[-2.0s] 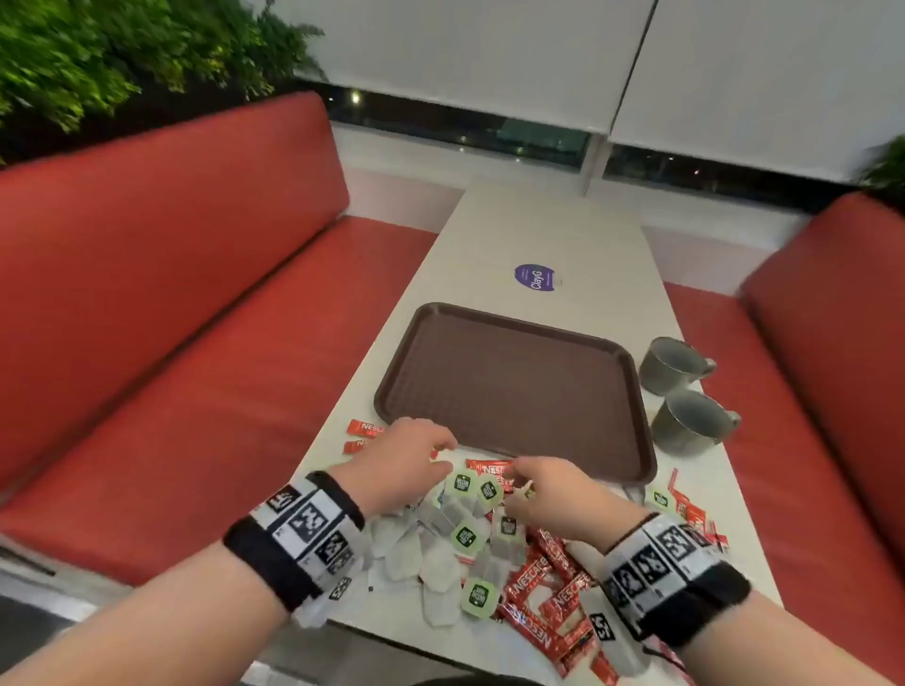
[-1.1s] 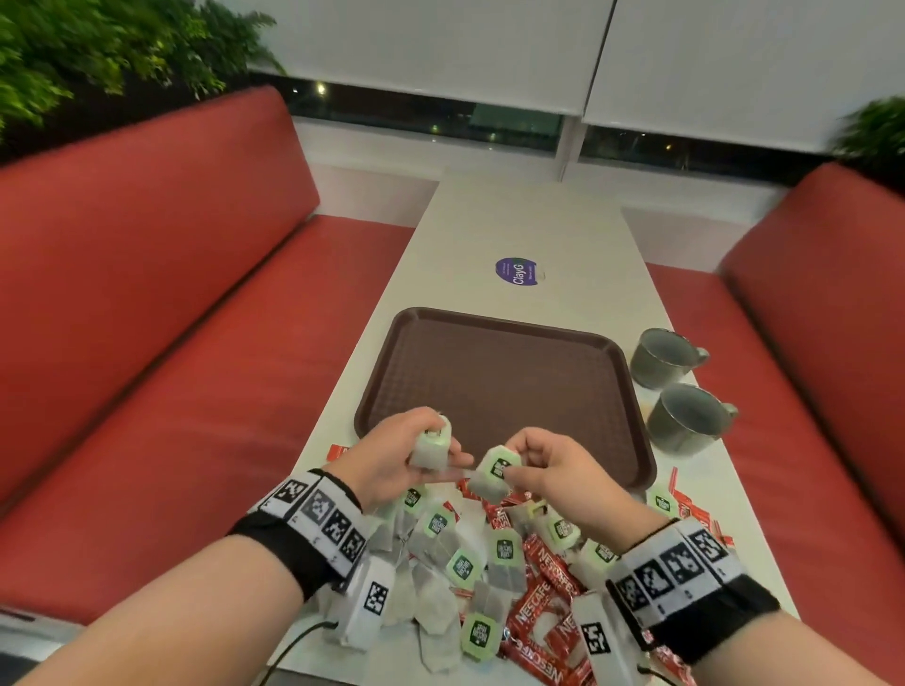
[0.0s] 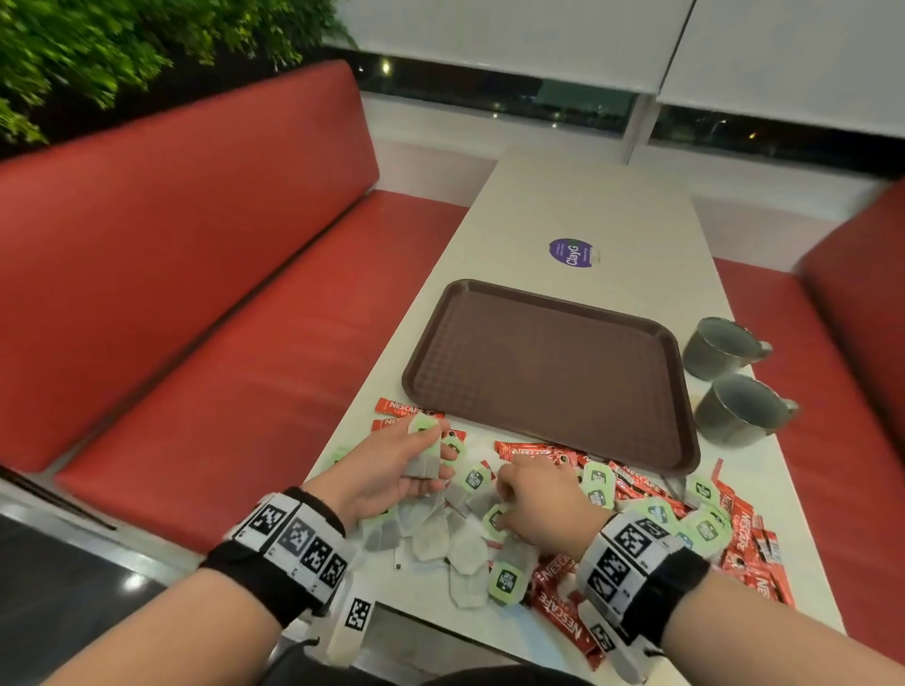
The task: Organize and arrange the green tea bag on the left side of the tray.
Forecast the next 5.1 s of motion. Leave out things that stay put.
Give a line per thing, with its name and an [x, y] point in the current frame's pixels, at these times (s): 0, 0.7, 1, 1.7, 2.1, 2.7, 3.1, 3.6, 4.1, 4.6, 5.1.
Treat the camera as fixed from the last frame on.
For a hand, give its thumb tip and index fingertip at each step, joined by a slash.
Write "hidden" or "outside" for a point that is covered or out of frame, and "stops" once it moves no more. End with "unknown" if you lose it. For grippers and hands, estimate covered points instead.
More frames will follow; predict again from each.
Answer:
green-tagged tea bag: [423, 444] [440, 443] [473, 426] hidden hidden hidden hidden hidden hidden hidden hidden
green-tagged tea bag: [493, 521] [504, 482] [503, 459] [471, 470] [447, 476] [500, 463] [548, 468] [543, 477] [455, 396] [451, 396] [406, 351]
green-tagged tea bag: [511, 573] [511, 573] [511, 573] [511, 573] [508, 583] [557, 458] [564, 467] [574, 479] [485, 395] [479, 355] [468, 275]
left hand: [446, 423]/[454, 422] [466, 430]/[471, 430] [501, 439]/[501, 435] [498, 468]/[509, 461] [470, 447]/[483, 451] [533, 480]/[538, 461] [584, 503]/[579, 479] [568, 492]/[579, 475] [470, 392]/[496, 394] [453, 395]/[470, 393] [405, 355]/[417, 348]
right hand: [499, 506]/[501, 500] [513, 462]/[520, 469] [496, 438]/[503, 434] [489, 454]/[494, 430] [515, 616]/[506, 582] [555, 459]/[576, 477] [551, 463]/[574, 479] [566, 477]/[578, 479] [489, 401]/[497, 406] [493, 367]/[498, 369] [485, 289]/[484, 283]

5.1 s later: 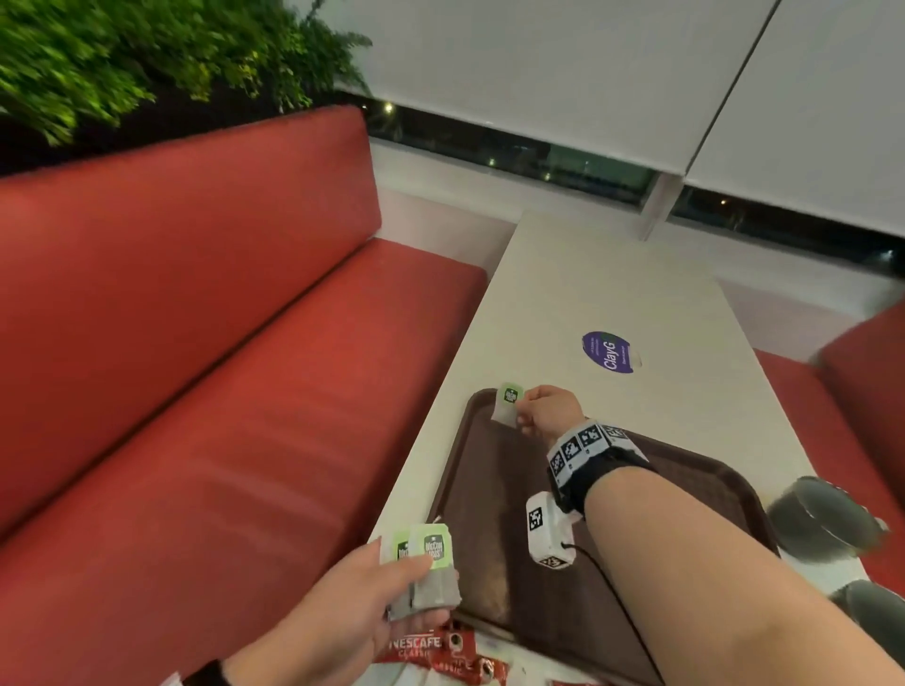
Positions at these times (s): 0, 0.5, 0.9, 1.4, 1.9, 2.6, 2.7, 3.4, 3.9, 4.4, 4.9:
green-tagged tea bag: hidden hidden hidden hidden hidden hidden hidden [405, 491] [408, 487] [454, 483] [486, 418]
green-tagged tea bag: hidden hidden hidden [423, 484] [404, 481] [427, 471] [434, 471] [488, 408] [489, 409] [491, 407] hidden
green-tagged tea bag: [436, 564] [435, 521] [444, 504] [470, 452] [493, 404] [489, 402] [489, 396] hidden hidden hidden hidden
left hand: [432, 561]/[448, 546] [430, 521]/[443, 508] [439, 498]/[448, 488] [442, 470]/[452, 463] [414, 500]/[420, 471] [433, 485]/[440, 465] [437, 483]/[446, 463] [418, 469]/[431, 471] [421, 476]/[435, 476] [469, 492]/[479, 475] [389, 497]/[383, 484]
right hand: [520, 411]/[522, 408] [508, 402]/[506, 404] [520, 388]/[517, 383] [476, 454]/[484, 452] [504, 405]/[506, 400] [505, 398]/[502, 398] [478, 422]/[477, 424] [498, 417]/[502, 415] [508, 412]/[506, 413] [464, 477]/[469, 475] [498, 418]/[499, 413]

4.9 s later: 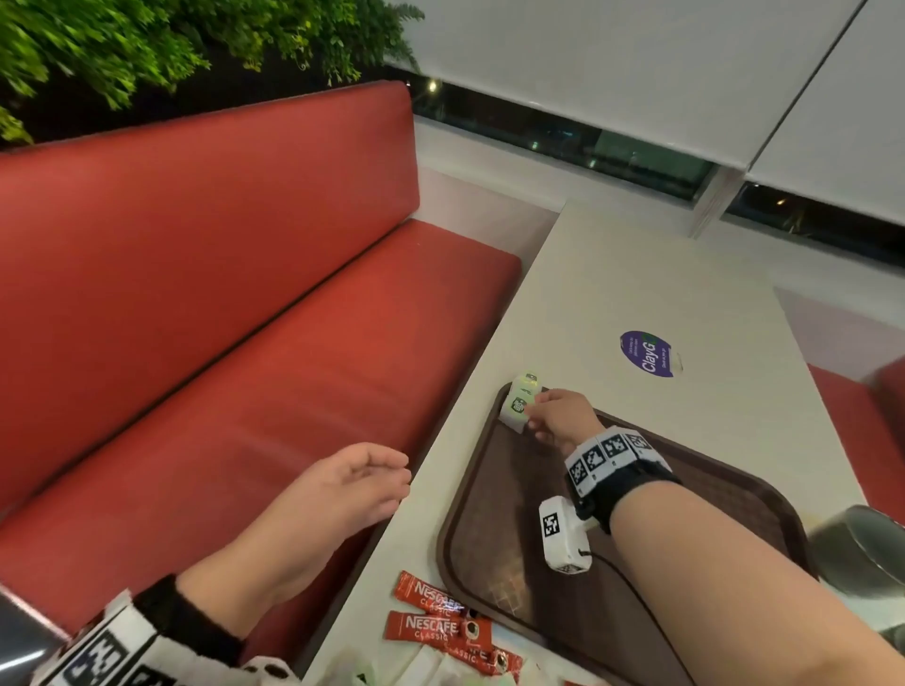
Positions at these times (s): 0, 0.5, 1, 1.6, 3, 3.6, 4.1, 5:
green-tagged tea bag: hidden hidden hidden outside outside outside outside [531, 668]
green-tagged tea bag: hidden hidden hidden hidden outside outside outside [507, 635]
left hand: [419, 483]/[412, 468] [345, 538]/[351, 525] outside/[355, 633] [404, 679]/[387, 683] outside/[587, 681] outside/[574, 582] [554, 680]/[580, 651] [521, 621]/[559, 629]
right hand: [528, 411]/[530, 406] [544, 407]/[541, 406] outside/[464, 677] outside/[448, 673] outside outside outside [529, 666]/outside

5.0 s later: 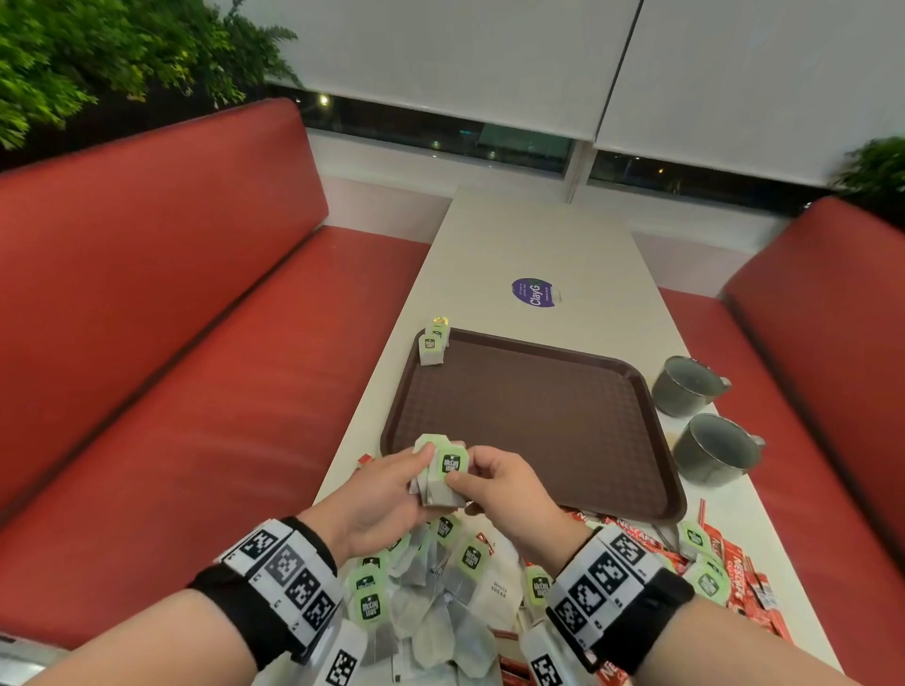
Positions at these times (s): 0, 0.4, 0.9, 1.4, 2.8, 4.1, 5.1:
green-tagged tea bag: [467, 567] [467, 567] [467, 567] [466, 570] [425, 355] [429, 353] [423, 333]
green-tagged tea bag: [447, 474] [445, 472] [399, 471] [389, 490] [354, 375] [348, 380] [422, 356]
green-tagged tea bag: [428, 460] hidden hidden hidden hidden hidden [375, 389]
left hand: [434, 445]/[464, 450] [429, 442]/[463, 468] [414, 462]/[434, 459] [411, 480]/[424, 473] [380, 382]/[378, 381] [374, 390]/[371, 384] [391, 387]/[393, 373]
right hand: [446, 475]/[450, 483] [446, 474]/[455, 471] [442, 478]/[455, 468] [483, 565]/[489, 551] [432, 359]/[436, 353] [431, 345]/[445, 346] [428, 369]/[436, 366]

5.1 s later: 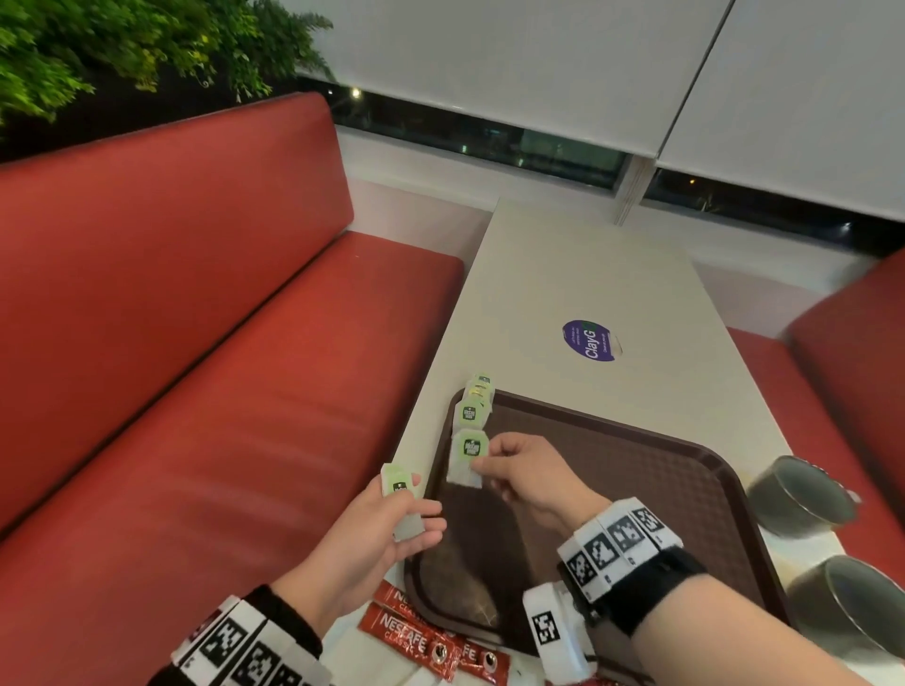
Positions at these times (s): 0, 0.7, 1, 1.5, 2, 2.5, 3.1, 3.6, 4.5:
green-tagged tea bag: [468, 457] [465, 435] [466, 435] hidden hidden hidden hidden hidden hidden
green-tagged tea bag: [403, 501] [391, 506] [419, 503] [468, 452] [465, 448] [469, 445] hidden hidden hidden
green-tagged tea bag: hidden hidden [394, 488] [398, 498] [402, 500] [455, 485] [460, 462] stops
left hand: [425, 499]/[427, 472] [412, 511]/[401, 475] [437, 509]/[434, 478] [411, 483]/[410, 473] [405, 501]/[415, 484] [459, 506]/[466, 486] [418, 505]/[417, 494] [415, 505]/[415, 500] [386, 501]/[387, 492]
right hand: [471, 466]/[484, 468] [479, 435]/[490, 427] [432, 487]/[435, 493] [477, 453]/[482, 455] [479, 444]/[483, 444] [464, 485]/[470, 486] [471, 457]/[479, 450] [482, 449]/[479, 445] [504, 429]/[496, 424]

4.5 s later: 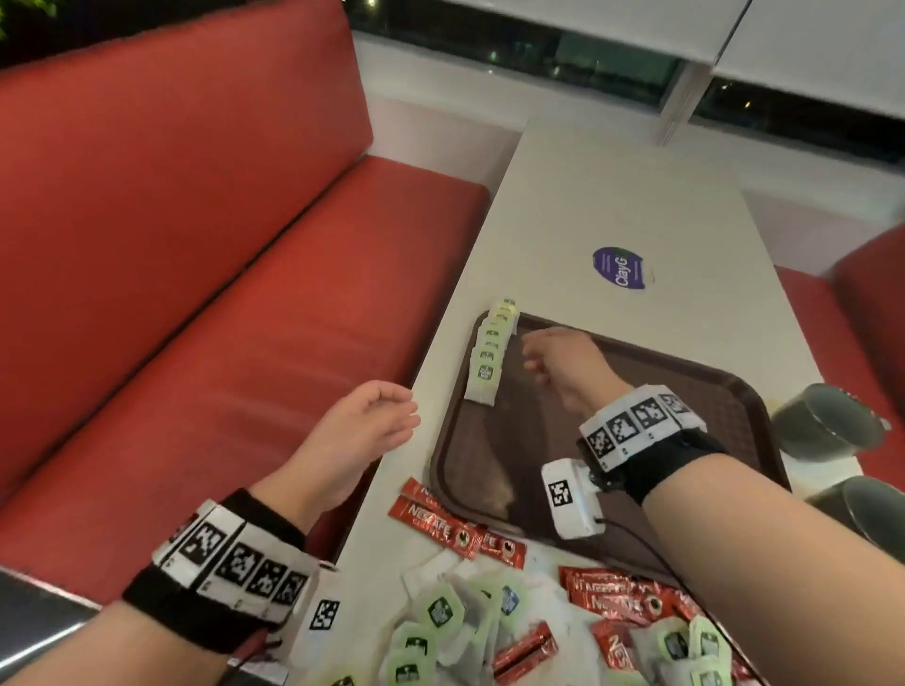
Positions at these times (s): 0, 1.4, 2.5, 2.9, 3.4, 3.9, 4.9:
green-tagged tea bag: [444, 617] [439, 575] [330, 586] [331, 604] [314, 610] [296, 616] [396, 563]
green-tagged tea bag: [505, 603] [532, 605] hidden hidden hidden hidden hidden
green-tagged tea bag: hidden outside outside outside [389, 677] [313, 649] [433, 601]
left hand: [412, 407]/[414, 400] [433, 542]/[442, 555] [356, 598]/[371, 564] [344, 596]/[359, 582] [402, 612]/[439, 612] [337, 629]/[346, 601] [444, 607]/[457, 554]
right hand: [528, 348]/[520, 343] [542, 620]/[557, 618] outside/[409, 644] outside/[413, 670] [416, 649]/[426, 659] outside/[401, 615] [435, 579]/[440, 559]

